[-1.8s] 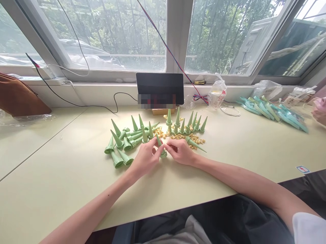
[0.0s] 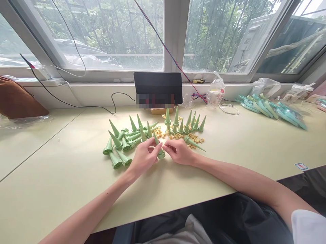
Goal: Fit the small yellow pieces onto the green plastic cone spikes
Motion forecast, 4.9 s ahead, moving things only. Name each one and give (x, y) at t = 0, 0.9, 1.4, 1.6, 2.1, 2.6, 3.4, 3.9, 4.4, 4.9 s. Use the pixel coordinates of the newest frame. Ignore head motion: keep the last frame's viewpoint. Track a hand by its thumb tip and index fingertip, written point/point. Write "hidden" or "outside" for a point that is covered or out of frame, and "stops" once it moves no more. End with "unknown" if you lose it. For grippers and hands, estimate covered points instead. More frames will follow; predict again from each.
green plastic cone spike: (159, 147) (161, 145) (159, 145) (160, 144) (162, 142) (161, 140) (162, 141) (161, 141) (164, 142) (165, 142)
right hand: (165, 148)/(171, 153) (166, 145)/(171, 152) (165, 148)/(173, 154) (165, 147)/(173, 153) (166, 142)/(169, 151) (166, 141)/(168, 150) stops

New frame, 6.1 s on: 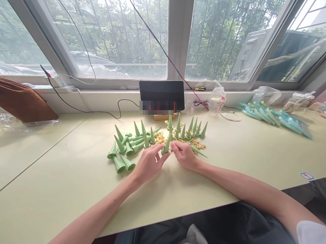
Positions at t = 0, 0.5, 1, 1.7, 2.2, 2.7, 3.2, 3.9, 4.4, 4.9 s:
left hand: (169, 154)/(167, 151) (171, 154)/(169, 157) (169, 153)/(168, 151) (169, 154)/(166, 156) (170, 156)/(167, 156) (169, 155)/(169, 153) (170, 157)/(167, 157) (173, 158)/(169, 159) (173, 159)/(168, 160) (172, 159)/(166, 162)

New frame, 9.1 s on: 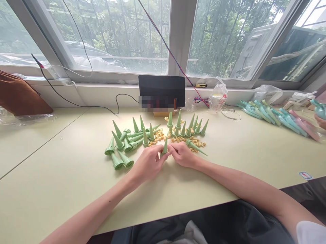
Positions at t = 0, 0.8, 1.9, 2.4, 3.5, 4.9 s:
green plastic cone spike: (165, 148) (170, 152) (169, 150) (166, 149) (168, 149) (169, 150)
left hand: (169, 153)/(164, 158) (168, 155)/(169, 154) (170, 155)/(171, 158) (173, 154)/(172, 155) (171, 156)/(171, 159) (171, 157)/(168, 162)

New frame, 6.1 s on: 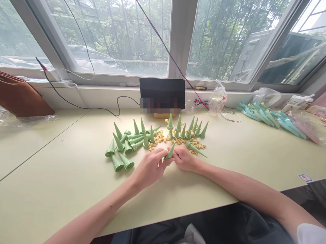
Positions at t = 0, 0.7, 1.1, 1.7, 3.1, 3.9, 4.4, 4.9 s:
left hand: (170, 159)/(168, 164) (173, 157)/(168, 162) (173, 159)/(171, 162) (171, 160)/(165, 165) (171, 160)/(165, 167) (171, 160)/(166, 167) (174, 156)/(168, 164) (174, 154)/(171, 160)
right hand: (170, 151)/(177, 158) (170, 149)/(174, 158) (170, 151)/(175, 159) (171, 153)/(175, 161) (171, 155)/(172, 162) (171, 152)/(176, 159) (169, 150)/(173, 160) (171, 149)/(176, 158)

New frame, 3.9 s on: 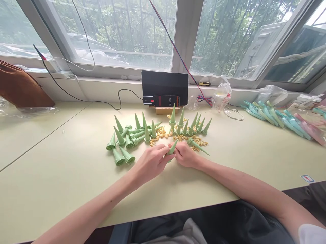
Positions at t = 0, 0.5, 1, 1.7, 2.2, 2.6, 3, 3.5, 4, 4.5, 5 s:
green plastic cone spike: (172, 150) (170, 149) (169, 148) (167, 144) (168, 145) (167, 143) (168, 143) (168, 143) (168, 144) (168, 144) (171, 145)
left hand: (172, 155)/(166, 162) (174, 152)/(169, 160) (176, 150)/(172, 156) (171, 146)/(167, 154) (171, 149)/(170, 153) (172, 146)/(168, 153) (170, 147)/(169, 152) stops
right hand: (171, 148)/(176, 155) (170, 146)/(174, 156) (171, 144)/(176, 154) (171, 144)/(176, 154) stops

